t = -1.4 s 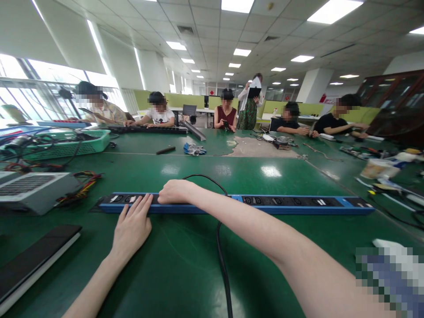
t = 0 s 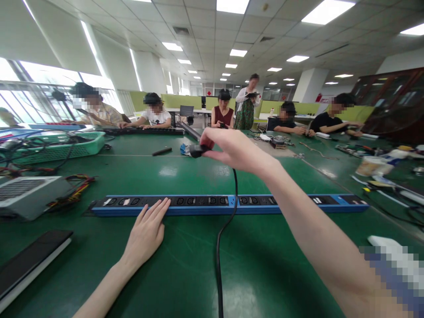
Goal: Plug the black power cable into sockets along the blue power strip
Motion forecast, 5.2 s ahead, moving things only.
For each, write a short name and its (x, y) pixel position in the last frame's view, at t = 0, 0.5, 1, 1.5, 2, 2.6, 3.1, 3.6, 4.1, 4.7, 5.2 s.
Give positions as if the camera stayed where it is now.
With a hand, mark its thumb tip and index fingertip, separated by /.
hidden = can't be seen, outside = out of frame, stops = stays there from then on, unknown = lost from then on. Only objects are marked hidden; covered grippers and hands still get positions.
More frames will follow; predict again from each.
black power cable: (230, 220) (222, 216) (231, 242) (224, 250) (222, 252) (215, 261) (216, 259) (216, 250) (261, 260) (252, 262) (249, 258)
left hand: (161, 222)/(171, 200) (164, 221)/(174, 202) (201, 289)/(212, 262) (181, 224)/(184, 203) stops
right hand: (206, 155)/(205, 148) (234, 124)/(232, 137) (219, 169)/(223, 172) (204, 192)/(207, 191) (203, 194)/(207, 193) (201, 200)/(200, 195) (201, 200)/(201, 195) (203, 185)/(206, 183) (247, 196)/(247, 194) (237, 198)/(236, 195) (236, 197)/(238, 197)

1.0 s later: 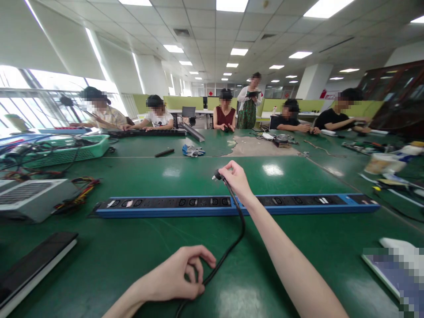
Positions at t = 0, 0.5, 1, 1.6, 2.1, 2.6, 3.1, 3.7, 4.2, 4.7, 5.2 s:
black power cable: (234, 245) (227, 253) (225, 254) (218, 264) (219, 261) (219, 252) (266, 264) (256, 265) (253, 261) (253, 261) (298, 258)
left hand: (203, 294)/(215, 266) (183, 225)/(186, 205) stops
right hand: (221, 170)/(225, 172) (206, 193)/(209, 192) (205, 195)/(209, 194) (203, 201)/(202, 196) (203, 201)/(203, 196) (204, 186)/(207, 184) (250, 196)/(250, 195) (239, 199)/(239, 196) (239, 198)/(241, 198) (240, 198)/(241, 198) (281, 182)/(285, 182)

